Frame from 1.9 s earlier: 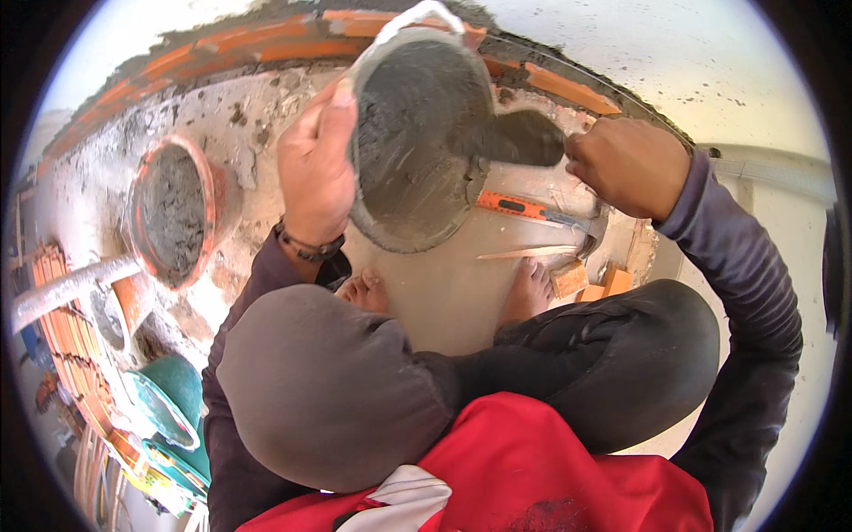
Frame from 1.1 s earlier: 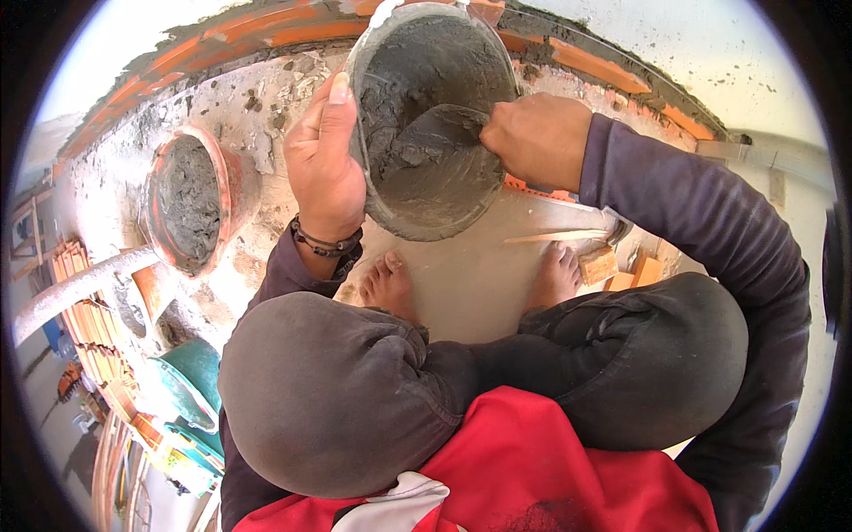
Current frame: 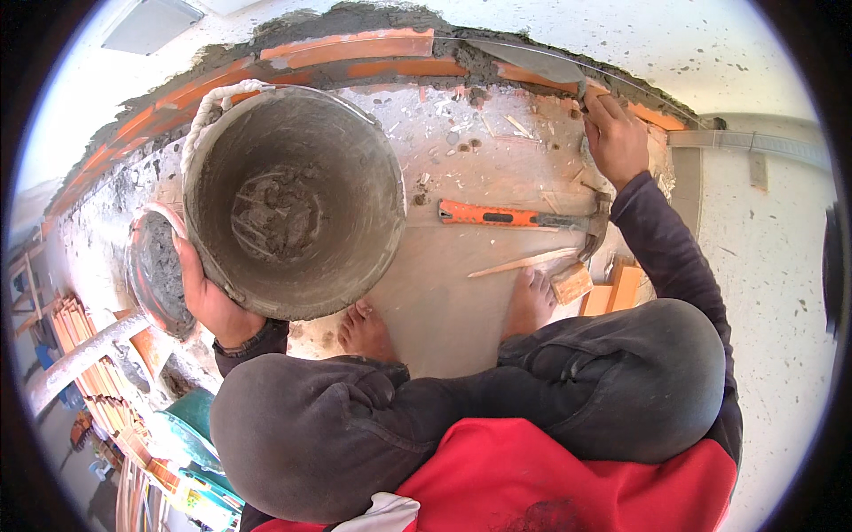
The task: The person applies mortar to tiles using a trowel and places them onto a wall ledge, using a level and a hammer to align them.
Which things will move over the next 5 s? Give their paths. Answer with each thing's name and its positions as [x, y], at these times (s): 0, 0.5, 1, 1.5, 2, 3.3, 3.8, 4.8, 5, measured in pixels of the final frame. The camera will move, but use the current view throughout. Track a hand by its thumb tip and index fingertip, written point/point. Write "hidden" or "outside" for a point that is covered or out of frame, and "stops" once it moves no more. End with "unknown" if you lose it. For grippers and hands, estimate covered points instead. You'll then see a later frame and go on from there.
grey mortar bucket with rope handle: [294, 202] [302, 195] [296, 197] [293, 198] [289, 201] [296, 195] [291, 196] [316, 202] [300, 208]
wooden-handled trowel: [539, 66] [534, 100] [573, 105] [549, 85] [491, 97] [503, 101] [568, 96] [328, 161] [338, 214]
left hand: [180, 242]/[206, 195] [187, 231]/[215, 186] [183, 233]/[211, 189] [180, 235]/[201, 191] [172, 237]/[202, 193] [178, 227]/[206, 186] [174, 228]/[195, 191] [212, 202]/[248, 153] [195, 218]/[223, 171]
right hand: [591, 118]/[588, 94] [565, 161]/[567, 158] [598, 163]/[604, 163] [565, 129]/[574, 114] [516, 134]/[510, 155] [544, 161]/[552, 149] [586, 152]/[593, 149] [415, 194]/[405, 176] [428, 225]/[416, 207]

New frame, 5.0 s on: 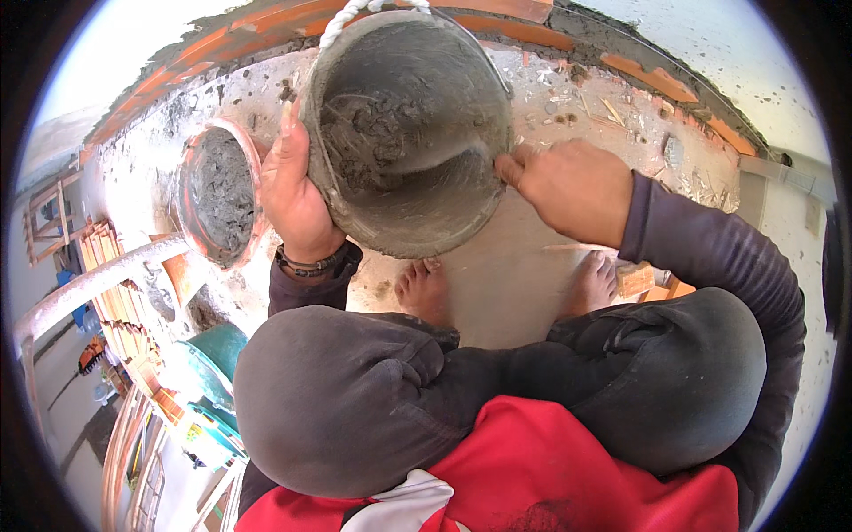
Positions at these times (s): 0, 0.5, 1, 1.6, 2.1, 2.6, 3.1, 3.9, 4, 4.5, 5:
grey mortar bucket with rope handle: [406, 134] [430, 138] [442, 141] [428, 136] [409, 126] [403, 130] [395, 130] stops
wooden-handled trowel: [437, 153] [443, 135] [447, 159] [441, 190] [692, 110] [704, 148] [691, 135] [704, 146] [704, 132] [697, 139] [697, 127]
left hand: [283, 122]/[324, 82] [320, 117]/[359, 77] [348, 117]/[373, 81] [314, 125]/[348, 82] [261, 133]/[309, 86] [267, 128]/[294, 98] [260, 135]/[293, 103] [252, 130]/[295, 98] [251, 133]/[296, 101] [256, 129]/[298, 99] [261, 128]/[303, 99]
right hand: [530, 184]/[519, 163] [536, 179]/[529, 165] [529, 187]/[514, 172] [558, 238]/[535, 223] [728, 205]/[723, 178] [702, 221]/[710, 206] [692, 190]/[700, 178] [702, 192]/[708, 179] [702, 192]/[710, 182] [699, 190]/[696, 198] [705, 176]/[708, 186]

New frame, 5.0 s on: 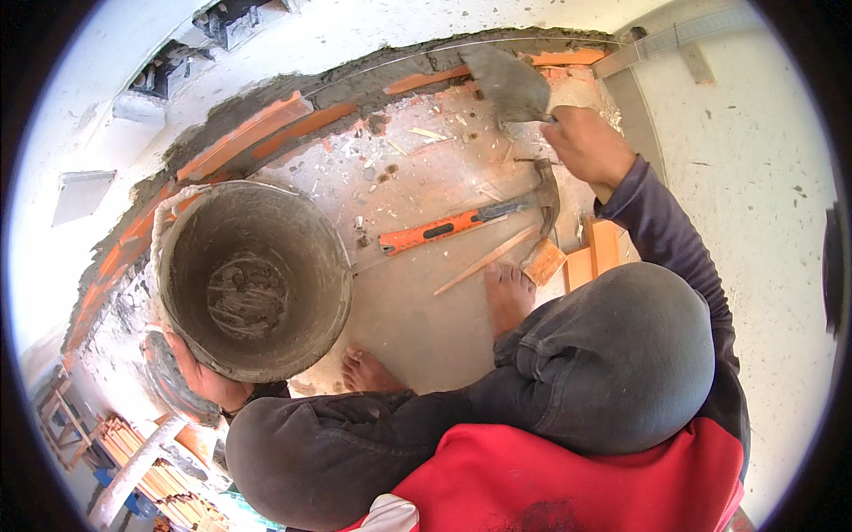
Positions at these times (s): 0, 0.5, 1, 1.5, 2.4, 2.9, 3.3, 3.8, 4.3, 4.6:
grey mortar bucket with rope handle: [254, 281] [254, 279] [248, 284] [250, 285] [241, 298] [238, 295] [234, 295] stops
wooden-handled trowel: [510, 85] [455, 101] [392, 114] [406, 112] [441, 72] [520, 63] [461, 103] [502, 86] [524, 65] [527, 77]
left hand: [173, 336]/[186, 299] [171, 336]/[187, 297] [170, 343]/[178, 304] [172, 345]/[179, 305] [170, 364]/[175, 331] [165, 361]/[162, 329] [165, 360]/[162, 330] [170, 360]/[165, 332] [168, 368]/[164, 339] [170, 371]/[165, 340]
right hand: [545, 127]/[560, 130] [491, 134]/[492, 155] [430, 149]/[432, 168] [442, 162]/[447, 184] [500, 106]/[501, 87] [566, 99]/[569, 85] [523, 118]/[527, 108] [553, 94]/[559, 87] [575, 64]/[584, 64] [581, 83]/[597, 89]

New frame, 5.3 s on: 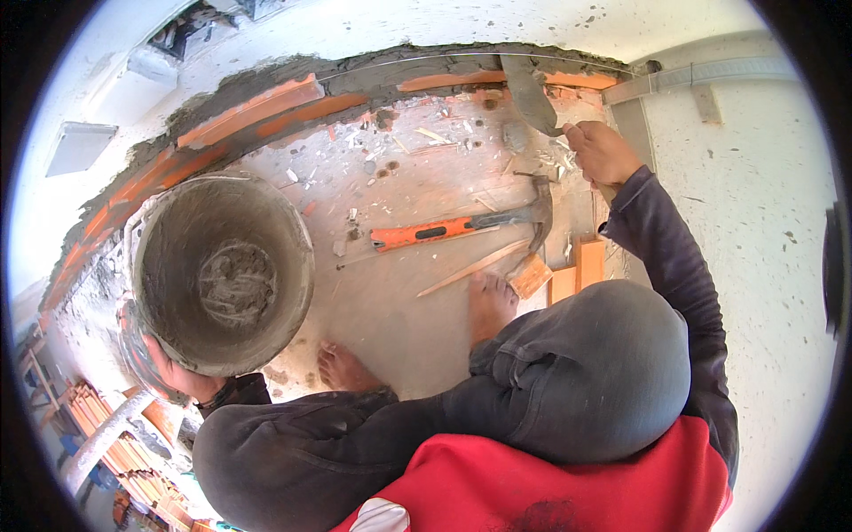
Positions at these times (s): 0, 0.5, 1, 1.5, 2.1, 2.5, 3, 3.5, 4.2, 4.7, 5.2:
grey mortar bucket with rope handle: [224, 275] [230, 271] [230, 272] [247, 258] [270, 246] [261, 256] [268, 255] [281, 257] [252, 264] stops
wooden-handled trowel: [531, 97] [489, 99] [523, 97] [401, 120] [270, 243] [271, 272] [262, 300] [282, 273] [323, 236] [419, 67] [405, 108]
left hand: [148, 340]/[156, 307] [151, 338]/[159, 303] [148, 341]/[155, 303] [152, 328]/[162, 286] [168, 302]/[178, 263] [161, 317]/[172, 276] [164, 317]/[172, 275] [183, 312]/[190, 267] [157, 334]/[165, 287] stops
right hand: [564, 127]/[576, 153] [530, 128]/[548, 148] [560, 131]/[572, 149] [469, 150]/[485, 152] [348, 249]/[329, 231] [345, 268]/[335, 255] [345, 283]/[337, 270] [354, 284]/[345, 272] [451, 270]/[440, 264] [496, 120]/[495, 99] [471, 144]/[471, 157]

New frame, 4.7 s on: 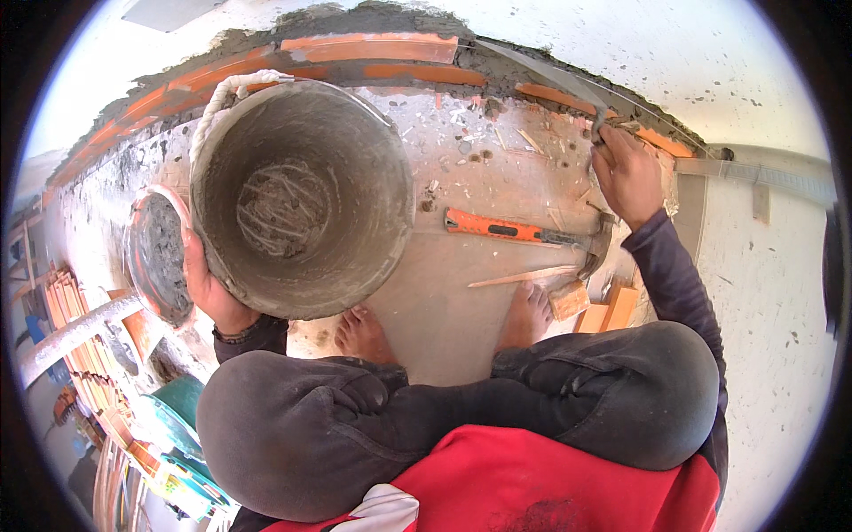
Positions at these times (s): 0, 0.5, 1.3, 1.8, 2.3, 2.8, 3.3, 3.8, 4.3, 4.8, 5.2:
grey mortar bucket with rope handle: [301, 199] [302, 201] [301, 200] [288, 202] [180, 254] [231, 461] [290, 496] stops
wooden-handled trowel: [549, 76] [523, 107] [536, 100] [570, 116] [531, 104] [349, 136] [329, 133] [456, 92] [648, 291] [688, 286] outside
orange ribbed clay tile: [622, 307] [622, 307] [622, 307] [622, 307] [622, 307] [622, 307] [622, 307] [622, 307] [622, 307] [639, 304] [355, 151]
left hand: [184, 238]/[203, 193] [187, 236]/[208, 191] [185, 236]/[211, 190] [178, 245]/[194, 198] [85, 381]/[78, 309] [239, 523]/[226, 498] [343, 520]/[341, 502] [227, 411]/[241, 405] [152, 284]/[167, 286] [226, 298]/[268, 287] [277, 264]/[333, 165]
right hand: [599, 150]/[603, 132] [572, 163]/[565, 174] [573, 145]/[582, 156] [605, 171]/[609, 181] [604, 181]/[596, 187] [460, 149]/[457, 142] [432, 134]/[421, 114] [539, 208]/[539, 182] [602, 333]/[628, 331] [621, 326]/[649, 317] [392, 221]/[423, 105]

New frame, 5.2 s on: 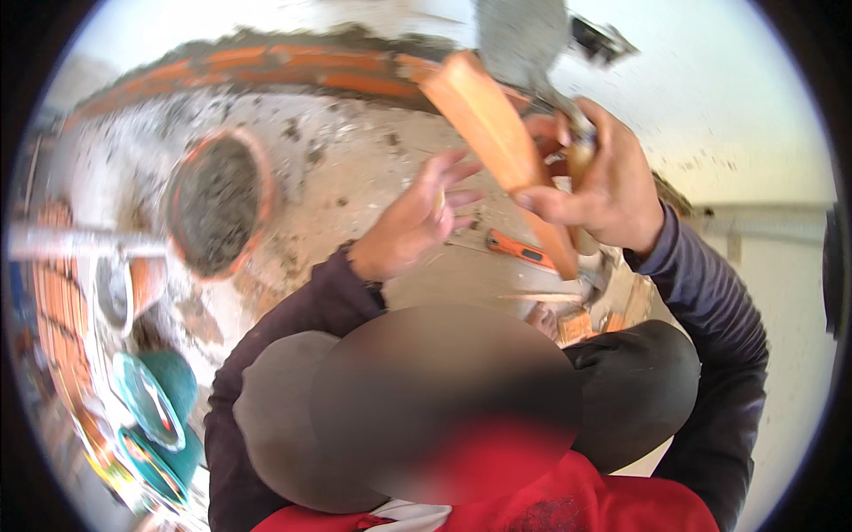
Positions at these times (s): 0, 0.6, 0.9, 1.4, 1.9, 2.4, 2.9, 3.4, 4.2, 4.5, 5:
wooden-handled trowel: [523, 43] [226, 155] [211, 146] [201, 138] [225, 180] [200, 150] [174, 144] [223, 166] [248, 186] [248, 193] [241, 225]
orange ribbed clay tile: [503, 149] [204, 323] [213, 305] [217, 309] [234, 296] [235, 300] [236, 301] [234, 302] [238, 300] [234, 304] [229, 309]
left hand: [447, 199]/[466, 156] [184, 353]/[212, 300] [196, 315]/[208, 302] [194, 335]/[207, 296] [205, 322]/[212, 283] [210, 325]/[218, 289] [211, 324]/[220, 288] [210, 327]/[218, 291] [213, 326]/[220, 292] [211, 329]/[217, 295] [206, 334]/[207, 300]
right hand: [530, 198]/[561, 135] [292, 127]/[288, 111] [239, 101]/[234, 91] [211, 91]/[213, 86] [227, 131]/[231, 120] [211, 114]/[218, 101] [170, 107]/[175, 102] [216, 123]/[219, 114] [262, 137]/[253, 128] [258, 155]/[260, 142] [261, 193]/[273, 187]

